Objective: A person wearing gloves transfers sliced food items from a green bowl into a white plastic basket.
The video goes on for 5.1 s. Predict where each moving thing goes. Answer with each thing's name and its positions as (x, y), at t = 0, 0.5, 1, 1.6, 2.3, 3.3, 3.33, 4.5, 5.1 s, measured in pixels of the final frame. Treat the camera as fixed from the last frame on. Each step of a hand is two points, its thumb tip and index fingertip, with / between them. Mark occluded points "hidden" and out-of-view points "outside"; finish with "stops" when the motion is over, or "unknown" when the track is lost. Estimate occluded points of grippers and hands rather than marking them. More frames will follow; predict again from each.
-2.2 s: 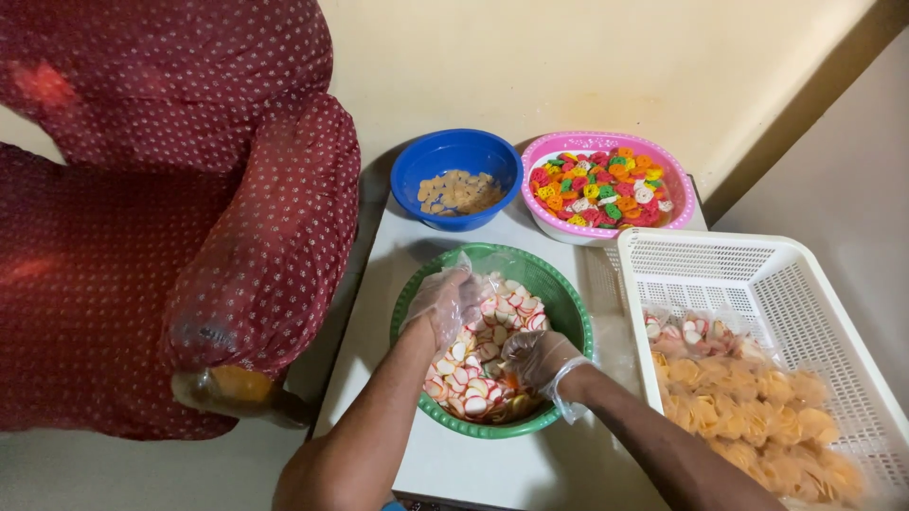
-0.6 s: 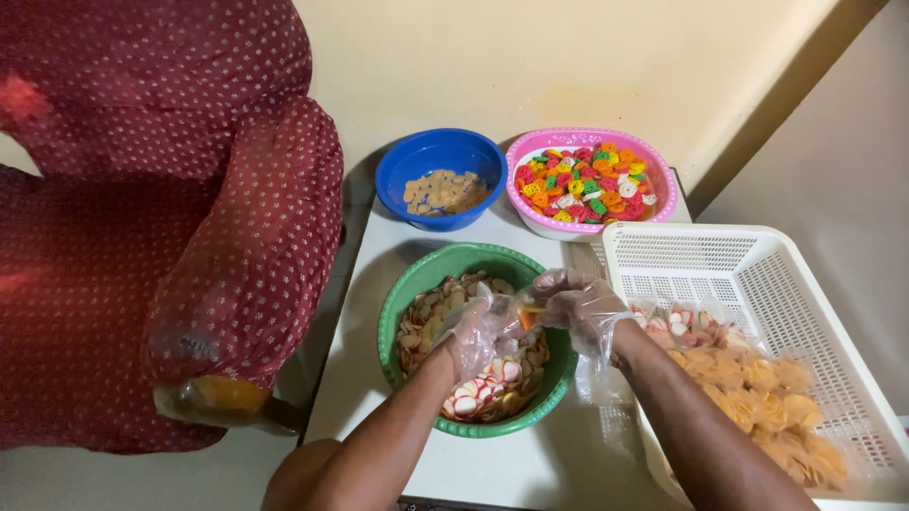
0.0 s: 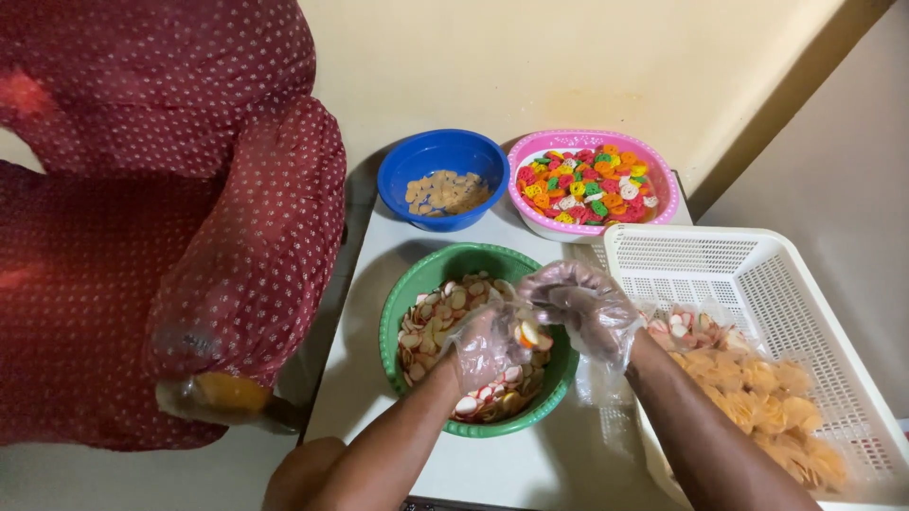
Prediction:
small clear plastic bag: (511, 332) (511, 330) (513, 321) (505, 314) (497, 302) (486, 299) (486, 299) (490, 302) (505, 322)
left hand: (512, 293)/(527, 308) (504, 288)/(518, 307) (507, 294)/(524, 321) (501, 297)/(517, 315) (476, 278)/(490, 289) (472, 275)/(480, 281) (472, 275)/(480, 281) (473, 282)/(472, 286) (501, 292)/(501, 315)
right hand: (546, 292)/(535, 277) (535, 312)/(536, 326) (541, 307)/(536, 321) (526, 310)/(533, 299) (548, 290)/(542, 288) (502, 395)/(499, 371) (503, 389)/(499, 369) (534, 316)/(537, 305) (531, 303)/(530, 299)

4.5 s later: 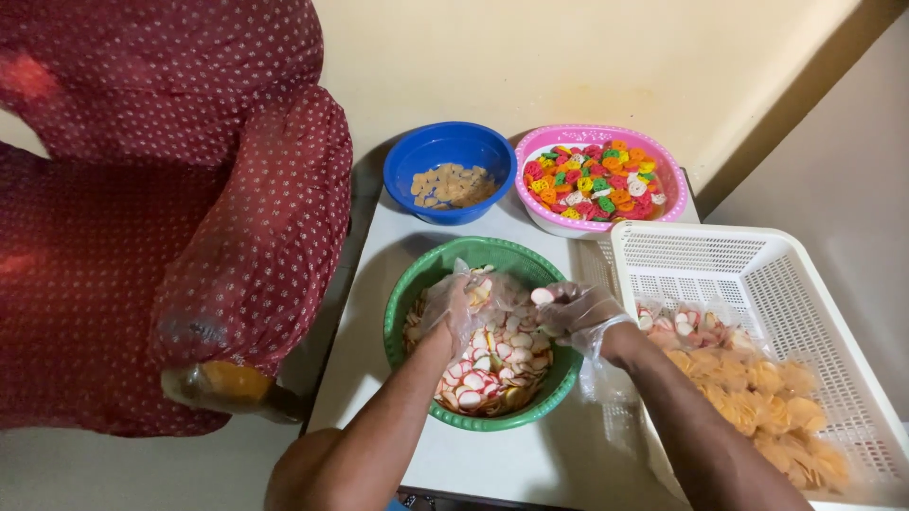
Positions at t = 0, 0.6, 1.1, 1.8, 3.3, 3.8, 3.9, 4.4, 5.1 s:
small clear plastic bag: (494, 297) (509, 317) (510, 320) (512, 324) (488, 286) (488, 288) (490, 288) (493, 290) (513, 311)
handful of red-rimmed white slices: hidden hidden hidden hidden hidden hidden hidden (515, 335) (565, 269)
left hand: (478, 276)/(477, 280) (505, 287)/(505, 310) (494, 287)/(514, 302) (498, 301)/(514, 313) (466, 256)/(470, 294) (465, 254)/(473, 296) (464, 259)/(470, 298) (462, 256)/(470, 296) (491, 280)/(496, 314)
right hand: (539, 311)/(543, 300) (537, 298)/(536, 294) (530, 309)/(535, 286) (529, 301)/(523, 265) (466, 379)/(478, 350) (524, 374)/(508, 364) (524, 374)/(511, 365) (507, 358)/(502, 341) (552, 270)/(555, 260)

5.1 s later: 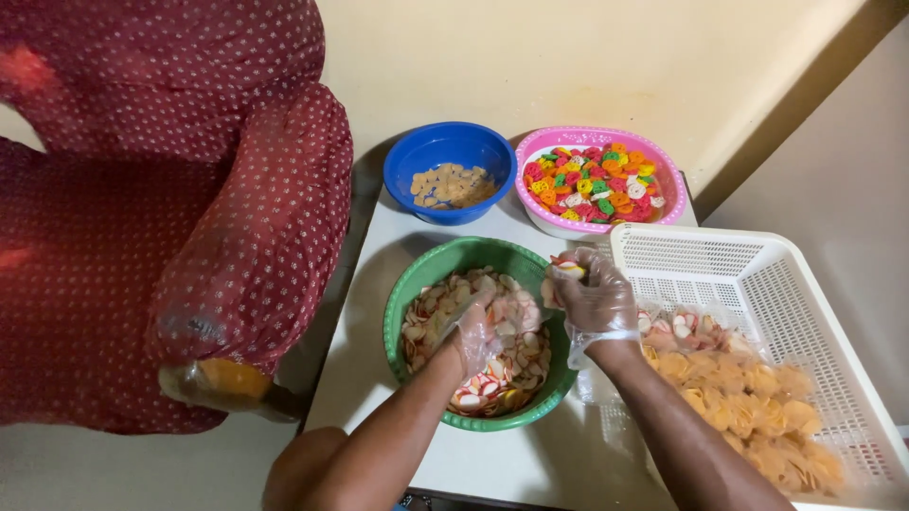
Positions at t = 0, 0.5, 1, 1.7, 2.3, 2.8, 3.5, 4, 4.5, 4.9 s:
small clear plastic bag: (513, 311) (519, 315) (518, 313) (516, 328) (510, 312) (521, 321) (521, 324) (515, 309) (490, 289) (487, 289)
handful of red-rimmed white slices: (565, 270) (548, 280) (557, 274) (536, 304) hidden hidden hidden hidden hidden hidden
left hand: (492, 280)/(496, 314) (511, 287)/(508, 320) (519, 289)/(517, 313) (514, 289)/(520, 310) (498, 278)/(516, 304) (509, 289)/(520, 316) (518, 287)/(525, 306) (509, 284)/(518, 302) (467, 267)/(481, 285) (462, 261)/(478, 281)
right hand: (553, 271)/(556, 260) (534, 292)/(532, 275) (535, 278)/(543, 267) (513, 332)/(507, 309) (524, 312)/(527, 289) (542, 282)/(545, 298) (535, 304)/(535, 285) (550, 276)/(557, 250) (479, 348)/(497, 319) (480, 383)/(491, 350)

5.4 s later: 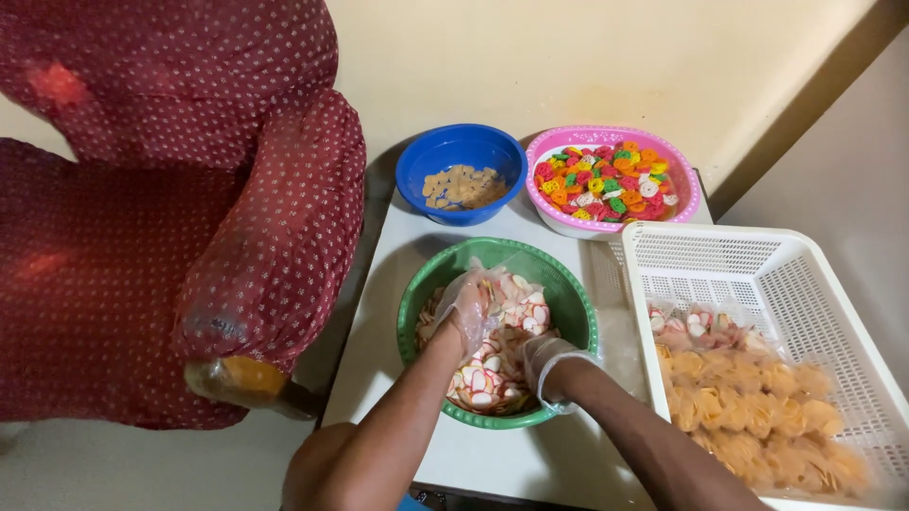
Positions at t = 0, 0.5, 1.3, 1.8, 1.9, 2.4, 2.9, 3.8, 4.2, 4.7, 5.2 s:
small clear plastic bag: (503, 292) (505, 292) (514, 300) (527, 320) (527, 320) (521, 317) (525, 325) (518, 307) (519, 303) (512, 298) (506, 296)
handful of red-rimmed white slices: hidden hidden (564, 281) (543, 309) (542, 309) hidden hidden hidden hidden hidden hidden
left hand: (486, 274)/(491, 287) (491, 271)/(496, 289) (490, 280)/(511, 296) (505, 287)/(524, 310) (505, 288)/(524, 310) (490, 307)/(506, 321) (514, 287)/(532, 298) (510, 281)/(537, 304) (502, 254)/(510, 309) (503, 274)/(498, 300) (491, 265)/(501, 285)
right hand: (513, 379)/(531, 375) (537, 374)/(546, 372) (562, 290)/(564, 287) (555, 312)/(547, 301) (552, 314)/(542, 297) (537, 322)/(535, 286) (562, 281)/(536, 269) (535, 318)/(526, 260) (578, 270)/(573, 252) (473, 394)/(505, 356) (491, 386)/(502, 356)

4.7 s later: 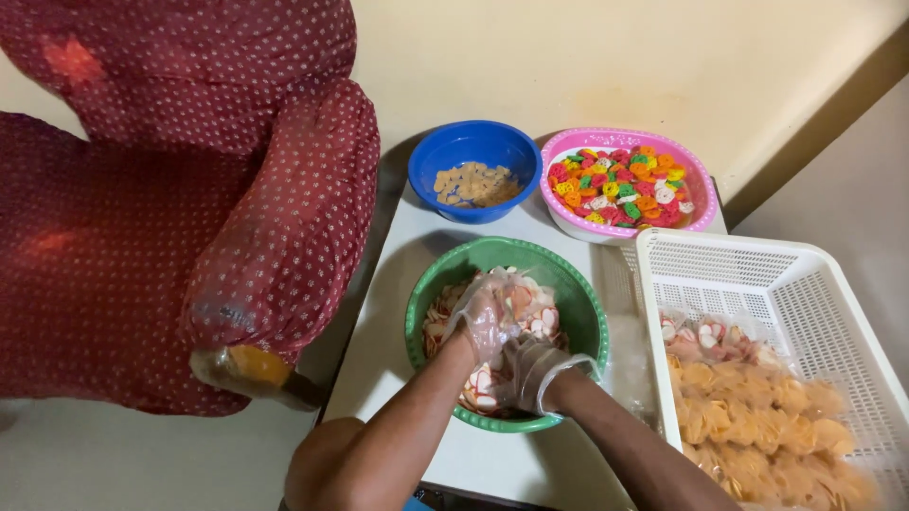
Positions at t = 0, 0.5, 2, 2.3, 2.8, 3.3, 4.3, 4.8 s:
handful of red-rimmed white slices: hidden hidden (578, 279) (563, 291) hidden hidden hidden hidden
left hand: (515, 275)/(509, 301) (502, 265)/(513, 286) (493, 265)/(511, 284) (525, 280)/(537, 302) (517, 267)/(521, 292) (512, 264)/(521, 294) (499, 260)/(524, 283) (494, 266)/(520, 281)
right hand: (477, 394)/(510, 357) (496, 387)/(507, 357) (572, 284)/(571, 276) (563, 288)/(556, 282) (588, 264)/(585, 255) (496, 404)/(507, 362) (498, 408)/(512, 380) (514, 394)/(513, 395)

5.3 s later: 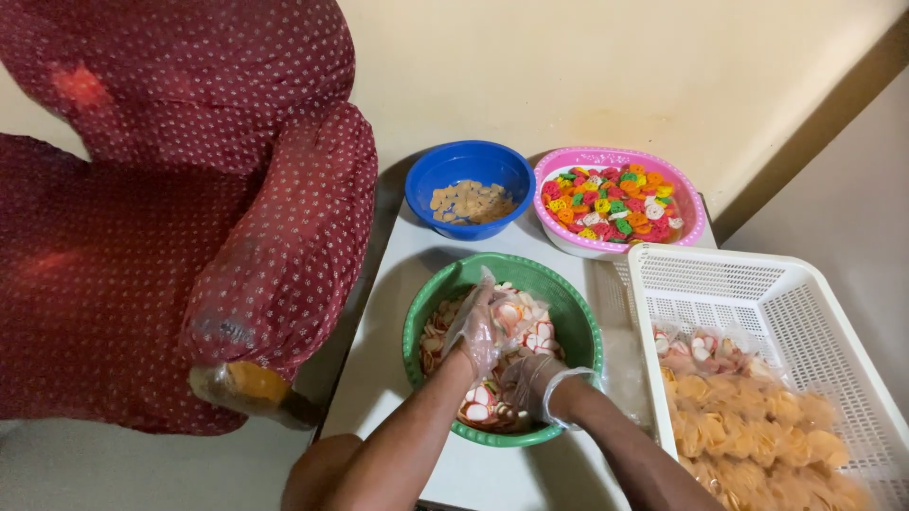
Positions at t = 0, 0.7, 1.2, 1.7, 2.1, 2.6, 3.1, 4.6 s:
small clear plastic bag: (511, 315) (521, 321) (530, 332) (530, 324) (526, 330) (523, 324) (517, 312) (512, 312)
handful of red-rimmed white slices: hidden (572, 306) (535, 323) hidden hidden hidden hidden hidden
left hand: (491, 275)/(510, 300) (506, 286)/(518, 309) (534, 307)/(547, 325) (523, 296)/(546, 318) (526, 293)/(542, 311) (514, 287)/(528, 308) (500, 268)/(517, 300) (485, 270)/(510, 294)
right hand: (505, 394)/(504, 391) (580, 308)/(576, 307) (559, 311)/(553, 300) (561, 306)/(550, 295) (552, 321)/(550, 293) (559, 305)/(557, 270) (503, 378)/(508, 369) (515, 412)/(522, 395)

